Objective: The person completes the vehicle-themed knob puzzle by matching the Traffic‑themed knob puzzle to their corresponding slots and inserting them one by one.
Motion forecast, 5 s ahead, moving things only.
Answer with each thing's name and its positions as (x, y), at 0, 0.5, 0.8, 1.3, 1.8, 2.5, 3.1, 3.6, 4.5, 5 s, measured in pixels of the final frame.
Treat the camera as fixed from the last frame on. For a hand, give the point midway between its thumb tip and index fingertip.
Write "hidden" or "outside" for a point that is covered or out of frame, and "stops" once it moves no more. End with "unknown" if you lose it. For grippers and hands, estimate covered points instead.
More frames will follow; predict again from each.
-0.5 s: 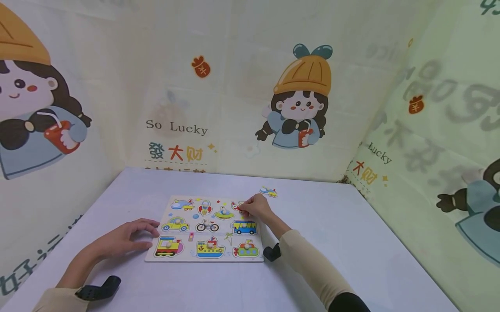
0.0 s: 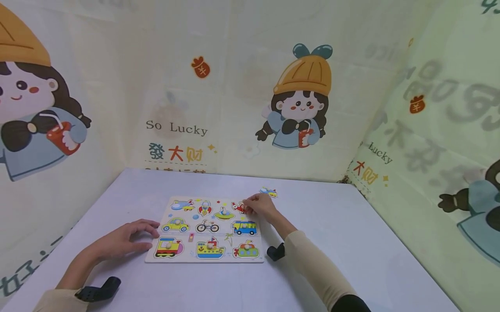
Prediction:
blue and yellow airplane puzzle piece: (268, 192) (268, 192) (268, 192) (265, 191) (265, 191) (264, 191) (258, 189) (246, 187) (230, 192) (217, 193)
right hand: (244, 205) (253, 199) (260, 196) (266, 194) (268, 192) (268, 193) (261, 190) (248, 188) (231, 192) (218, 194)

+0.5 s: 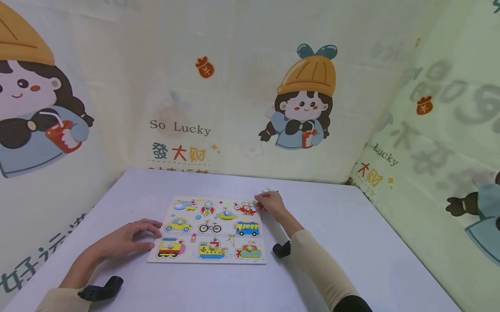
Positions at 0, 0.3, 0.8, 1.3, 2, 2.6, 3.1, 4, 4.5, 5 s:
blue and yellow airplane puzzle piece: (269, 191) (269, 191) (268, 192) (268, 192) (267, 192) (261, 190) (249, 188) (232, 192) (219, 193) (203, 198)
right hand: (256, 199) (263, 197) (269, 195) (271, 192) (271, 194) (264, 190) (251, 189) (234, 192) (220, 194) (203, 198)

